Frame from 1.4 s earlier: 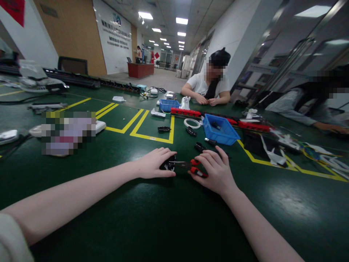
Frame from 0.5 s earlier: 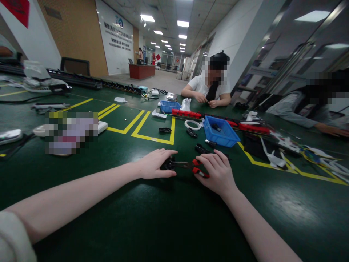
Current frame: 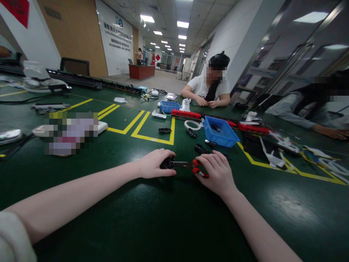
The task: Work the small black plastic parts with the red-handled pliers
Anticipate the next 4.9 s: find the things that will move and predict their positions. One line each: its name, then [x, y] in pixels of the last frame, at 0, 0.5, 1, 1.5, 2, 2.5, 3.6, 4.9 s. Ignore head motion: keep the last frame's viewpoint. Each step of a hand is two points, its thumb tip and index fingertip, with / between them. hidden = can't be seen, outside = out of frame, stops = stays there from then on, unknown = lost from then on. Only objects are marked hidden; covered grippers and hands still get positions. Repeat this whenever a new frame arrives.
small black plastic part: [168, 163] [168, 162] [169, 164] [167, 167] [171, 175] [172, 173] [172, 175] [172, 172]
left hand: [176, 173]/[176, 156] [175, 171]/[177, 158] [174, 176]/[179, 155] [173, 180]/[180, 162] [175, 188]/[185, 170] [175, 187]/[187, 164] [170, 188]/[187, 173] [174, 187]/[185, 165]
right hand: [197, 167]/[196, 159] [198, 167]/[195, 158] [199, 166]/[198, 155] [195, 168]/[198, 159] [185, 176]/[178, 168] [184, 176]/[178, 176] [181, 176]/[177, 176] [177, 173]/[175, 175]

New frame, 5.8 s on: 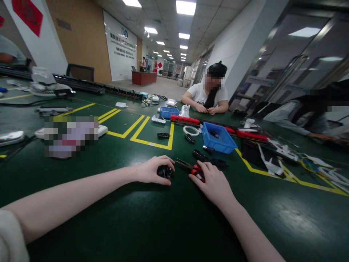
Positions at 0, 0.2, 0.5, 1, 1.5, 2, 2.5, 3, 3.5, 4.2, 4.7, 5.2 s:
red-handled pliers: [194, 169] [194, 169] [195, 169] [190, 172] [189, 173] [185, 170] [187, 169] [191, 169] stops
small black plastic part: [165, 172] [166, 173] [164, 171] [162, 168] [162, 167] stops
left hand: [171, 186]/[175, 172] [171, 188]/[175, 173] [170, 185]/[173, 171] [168, 180]/[170, 167] [168, 180]/[171, 167] [170, 177]/[172, 165] [170, 175]/[170, 163] [170, 172]/[170, 162] [170, 174]/[169, 164] stops
right hand: [191, 173]/[196, 162] [191, 172]/[196, 166] [192, 174]/[195, 166] [188, 179]/[190, 170] [186, 180]/[188, 170] [182, 175]/[186, 165] [184, 174]/[186, 163] [188, 174]/[191, 166] stops

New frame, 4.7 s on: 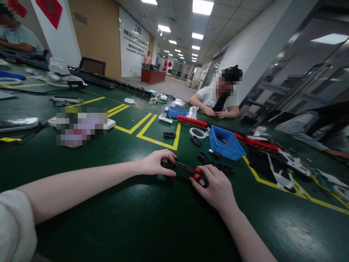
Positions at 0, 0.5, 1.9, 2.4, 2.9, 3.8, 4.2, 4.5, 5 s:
red-handled pliers: [197, 173] [196, 174] [192, 176] [193, 176] [193, 175] [193, 175] [193, 174] [194, 172] [204, 166]
left hand: [175, 176]/[175, 165] [175, 176]/[175, 165] [169, 182]/[172, 169] [169, 184]/[172, 168] [172, 179]/[172, 168] [171, 181]/[178, 158] [171, 183]/[178, 164] [172, 181]/[178, 162] [172, 177]/[179, 156]
right hand: [193, 177]/[197, 169] [192, 178]/[196, 171] [187, 179]/[193, 179] [187, 179]/[192, 177] [193, 179]/[194, 174] [195, 178]/[194, 171] [195, 177]/[194, 167] [193, 175]/[194, 163] [198, 171]/[201, 167]

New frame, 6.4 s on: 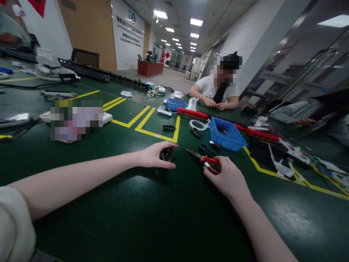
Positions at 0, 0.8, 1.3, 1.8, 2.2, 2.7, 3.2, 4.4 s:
red-handled pliers: [204, 160] [196, 162] [192, 164] [193, 164] [193, 165] [193, 165] [194, 168] [194, 170]
small black plastic part: [166, 154] [165, 153] [165, 157] [165, 157] [165, 156] [165, 159] stops
left hand: [174, 165]/[179, 146] [173, 164]/[180, 145] [173, 169]/[180, 147] [172, 170]/[180, 147] [172, 169]/[181, 147] [170, 170]/[182, 150] [170, 177]/[182, 155] [169, 175]/[180, 155]
right hand: [204, 166]/[210, 160] [197, 170]/[201, 155] [193, 173]/[197, 159] [194, 173]/[199, 163] [194, 174]/[198, 163] [194, 174]/[198, 163] [195, 175]/[195, 167] [195, 179]/[194, 167]

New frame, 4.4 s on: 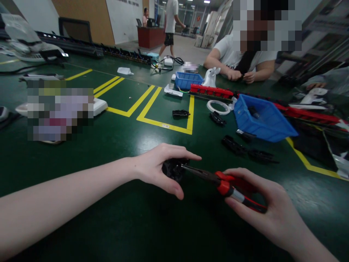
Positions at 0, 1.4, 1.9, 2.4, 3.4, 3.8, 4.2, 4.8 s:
red-handled pliers: [222, 183] [216, 163] stops
small black plastic part: [175, 169] [190, 213] [190, 213] [190, 213] [192, 188] [190, 185] [188, 189] [187, 188]
left hand: [187, 203]/[202, 161] [189, 169]/[190, 171] [196, 186]/[191, 184] [191, 204]/[196, 187] [191, 196]/[199, 175] [193, 199]/[199, 183] [192, 206]/[194, 184] [189, 206]/[192, 183]
right hand: [224, 194]/[222, 174] [214, 179]/[218, 157] [204, 186]/[195, 182] [205, 187]/[201, 189] [208, 195]/[202, 197] [205, 194]/[197, 194] [206, 195]/[199, 195] [198, 194]/[197, 199]

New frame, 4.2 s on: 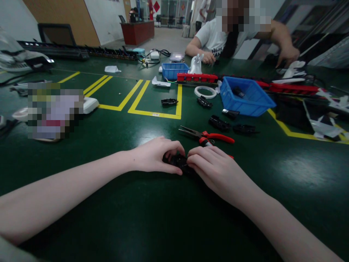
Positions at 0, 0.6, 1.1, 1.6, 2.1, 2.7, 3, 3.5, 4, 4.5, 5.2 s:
small black plastic part: [178, 162] [178, 161] [177, 160] [178, 159] [177, 159] [182, 163] [183, 164] [182, 166] [182, 167] [182, 173] [171, 172]
left hand: [183, 174]/[184, 157] [181, 175]/[182, 157] [182, 175]/[183, 156] [182, 175]/[182, 156] [183, 174]/[181, 156] [183, 178]/[177, 157] [182, 178]/[177, 158] [183, 185]/[175, 158] [180, 190]/[199, 151] [179, 189]/[200, 151] [179, 175]/[206, 173]
right hand: [193, 162]/[189, 165] [187, 163]/[187, 168] [183, 163]/[184, 167] [182, 163]/[183, 170] [184, 165]/[183, 170] [202, 169]/[199, 172] [202, 162]/[200, 166] [207, 150]/[206, 137] [205, 146]/[210, 133] [206, 144]/[216, 128] [210, 144]/[218, 126]

